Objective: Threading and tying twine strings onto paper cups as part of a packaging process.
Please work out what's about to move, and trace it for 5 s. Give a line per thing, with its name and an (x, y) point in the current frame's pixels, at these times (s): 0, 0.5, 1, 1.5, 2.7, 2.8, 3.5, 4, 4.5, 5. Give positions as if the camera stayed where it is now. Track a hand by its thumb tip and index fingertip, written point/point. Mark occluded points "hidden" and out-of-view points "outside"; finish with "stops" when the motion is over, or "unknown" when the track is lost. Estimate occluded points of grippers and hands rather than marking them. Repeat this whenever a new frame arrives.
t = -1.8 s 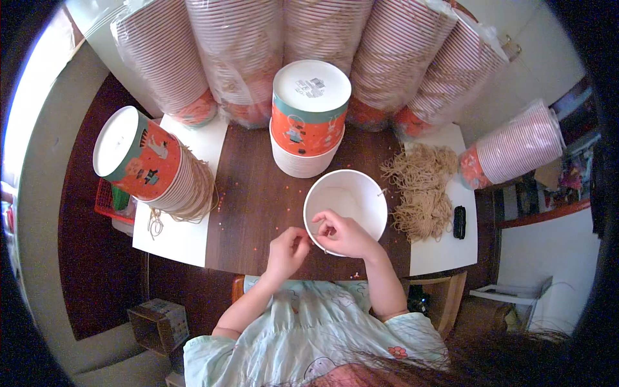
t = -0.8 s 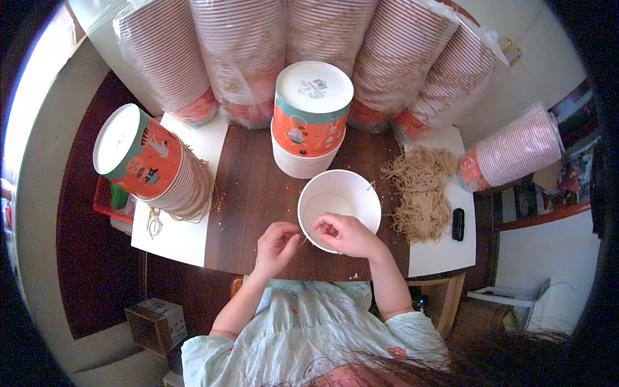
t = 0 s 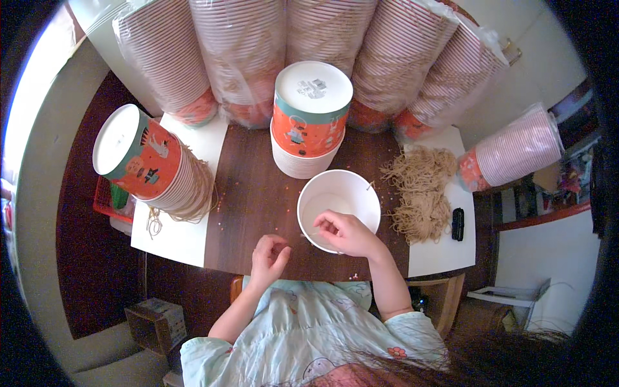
orange and teal paper cup with white inside: (339, 210) (339, 210) (337, 214) (337, 213) (337, 211) (338, 211) (339, 211) (328, 220) (326, 223) (326, 228)
piece of tan twine: (309, 234) (308, 237) (302, 248) (298, 250) (295, 253) (292, 255) (303, 250) (313, 256) (311, 254) (302, 240)
left hand: (289, 249)/(285, 243) (303, 244)/(299, 241) (286, 258)/(286, 260) (278, 255)/(277, 256) (289, 260)/(287, 258) (282, 267)/(281, 265) (296, 259)/(295, 254) (289, 257)/(291, 264) (276, 242)/(282, 247) (297, 243)/(302, 227)
right hand: (321, 231)/(319, 224) (319, 231)/(317, 223) (319, 241)/(315, 226) (310, 252)/(312, 238) (304, 250)/(305, 247) unknown

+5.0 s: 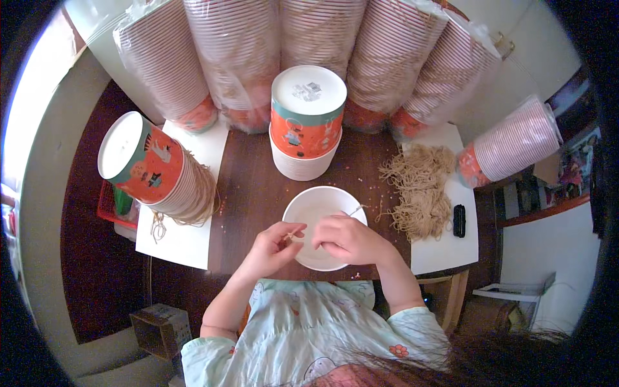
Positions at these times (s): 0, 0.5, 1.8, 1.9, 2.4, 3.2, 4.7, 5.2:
orange and teal paper cup with white inside: (325, 226) (327, 225) (334, 217) stops
left hand: (298, 242)/(301, 227) (305, 238)/(310, 238) (293, 240)/(288, 227) (293, 238)/(286, 226) (302, 249)/(297, 237) (295, 239)/(294, 234) (295, 238)/(299, 239) (290, 240)/(295, 239)
right hand: (323, 246)/(316, 243) (320, 237)/(314, 231) (301, 243)/(300, 228) (301, 242)/(298, 229) (306, 239)/(309, 227) (307, 239)/(312, 229) (308, 239)/(310, 233) (305, 251)/(306, 238)

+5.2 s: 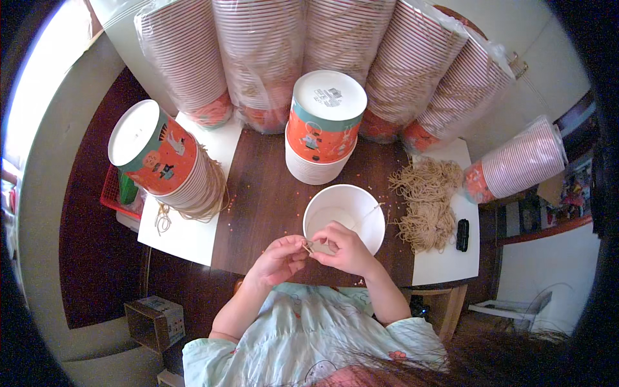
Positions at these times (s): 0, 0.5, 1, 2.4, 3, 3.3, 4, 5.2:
orange and teal paper cup with white inside: (343, 223) (344, 223) (344, 223) (333, 225) stops
left hand: (300, 243)/(304, 242) (299, 242)/(304, 242) (298, 242)/(302, 240) (280, 246)/(278, 242) (300, 247)/(299, 245) (298, 246)/(299, 242) (300, 242)/(298, 237) (298, 244)/(294, 239)
right hand: (314, 254)/(316, 241) (310, 256)/(314, 246) (311, 251)/(316, 245) (316, 243)/(317, 240) stops

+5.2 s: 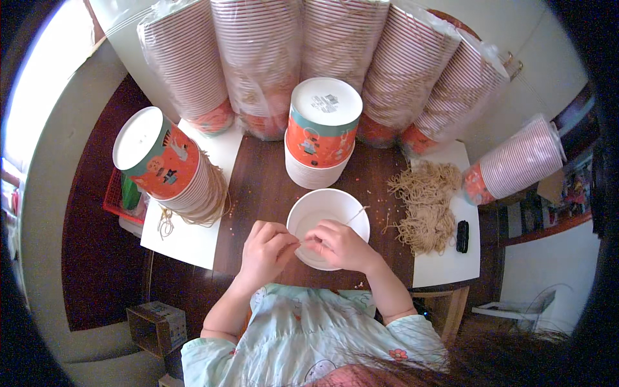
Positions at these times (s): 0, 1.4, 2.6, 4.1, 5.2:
orange and teal paper cup with white inside: (328, 228) (329, 225) (333, 240) (156, 153) (155, 150)
piece of tan twine: (303, 241) (310, 242) (328, 266) hidden hidden
left hand: (297, 246)/(294, 242) (288, 246)/(290, 244) (294, 232)/(290, 238) (162, 194)/(139, 175) (289, 321)/(300, 328)
right hand: (310, 245)/(312, 240) (345, 244)/(345, 246) (329, 269)/(331, 266) (213, 212)/(202, 201) (325, 143)/(356, 109)

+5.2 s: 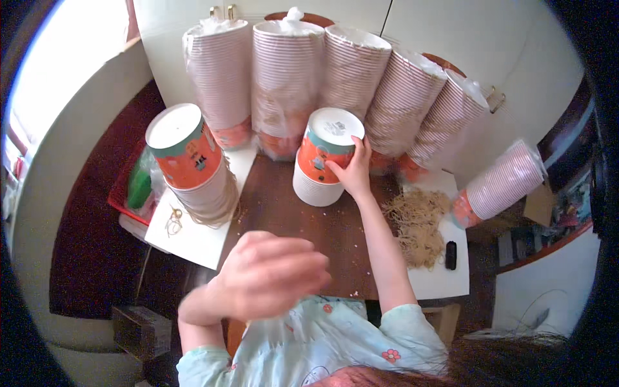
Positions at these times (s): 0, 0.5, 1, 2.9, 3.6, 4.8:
orange and teal paper cup with white inside: (330, 146) (327, 147) (333, 145) (342, 227) (347, 224) (357, 212)
left hand: (303, 285)/(314, 284) (177, 306)/(162, 292) outside (308, 223)/(310, 211) (307, 221)/(311, 210) (310, 234)/(308, 223)
right hand: (329, 163)/(356, 135) (324, 164)/(351, 135) (323, 159)/(357, 139) (376, 216)/(372, 206) (391, 236)/(380, 201) (359, 259)/(401, 197)

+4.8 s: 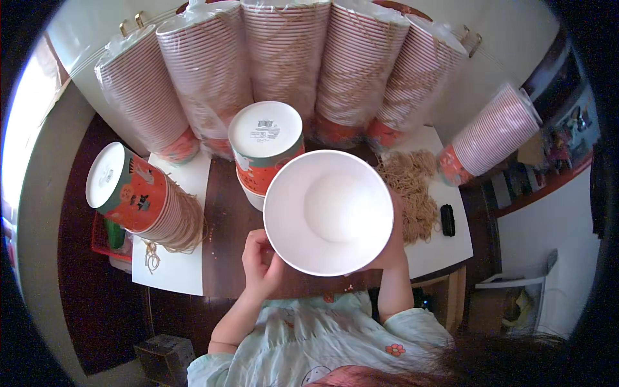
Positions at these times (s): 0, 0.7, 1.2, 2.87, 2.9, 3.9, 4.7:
orange and teal paper cup with white inside: (329, 212) (330, 219) (324, 232) (310, 258) (311, 257) (322, 225) (329, 223)
left hand: (282, 246)/(275, 236) (275, 240)/(276, 222) (259, 234)/(265, 229) (265, 228)/(264, 225) (265, 229)/(264, 226) (311, 256)/(313, 245) (313, 248)/(313, 237)
right hand: (341, 266)/(379, 186) (334, 269)/(378, 204) (363, 279)/(366, 190) (313, 310)/(320, 254) (314, 309)/(321, 253) (308, 258)/(329, 197) (319, 257)/(332, 249)

